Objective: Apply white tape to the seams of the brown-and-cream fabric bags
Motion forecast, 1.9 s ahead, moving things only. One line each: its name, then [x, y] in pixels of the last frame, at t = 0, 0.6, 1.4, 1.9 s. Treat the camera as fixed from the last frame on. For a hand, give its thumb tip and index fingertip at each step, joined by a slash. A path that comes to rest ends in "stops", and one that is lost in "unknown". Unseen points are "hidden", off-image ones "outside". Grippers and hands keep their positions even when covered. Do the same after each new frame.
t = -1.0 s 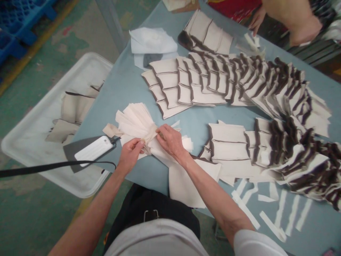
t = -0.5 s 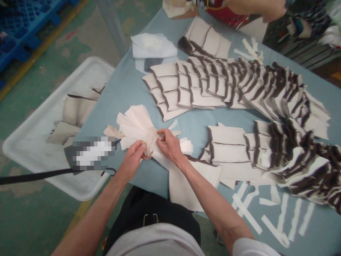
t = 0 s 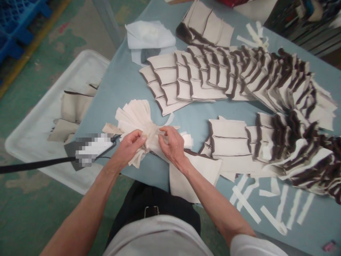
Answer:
left hand: [152, 139]/[145, 143] [149, 131]/[145, 134] [142, 156]/[143, 150] [134, 149]/[144, 141]
right hand: [161, 136]/[158, 131] [153, 148]/[153, 144] [149, 146]/[148, 154] [152, 142]/[151, 151]

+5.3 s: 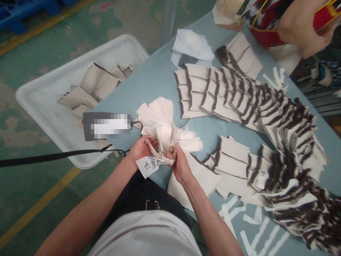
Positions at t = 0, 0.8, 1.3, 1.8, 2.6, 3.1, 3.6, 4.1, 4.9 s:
left hand: [152, 133]/[155, 135] [149, 154]/[153, 156] [143, 154]/[147, 155] unknown
right hand: [174, 141]/[171, 153] [169, 147]/[164, 156] [155, 163]/[160, 164] [157, 158]/[159, 158] [154, 155]/[155, 153] [155, 154]/[155, 152] [154, 156]/[154, 159] [157, 155]/[161, 160] [159, 150]/[165, 157]

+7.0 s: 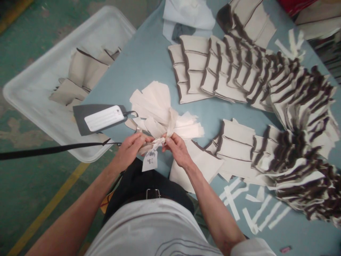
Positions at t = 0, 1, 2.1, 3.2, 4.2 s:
left hand: [150, 141]/[149, 144] [156, 169]/[158, 175] [160, 148]/[159, 148] [151, 147]/[155, 142] [151, 151]/[154, 153]
right hand: [165, 137]/[162, 138] [169, 133]/[167, 132] [164, 144]/[165, 149] [161, 142]/[163, 149] [159, 150]/[166, 153]

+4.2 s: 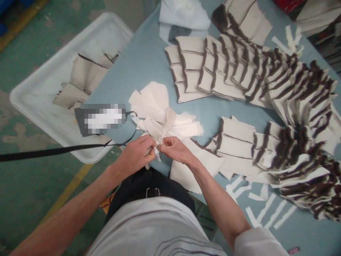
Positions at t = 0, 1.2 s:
left hand: [150, 149]/[153, 151] [147, 145]/[148, 147]

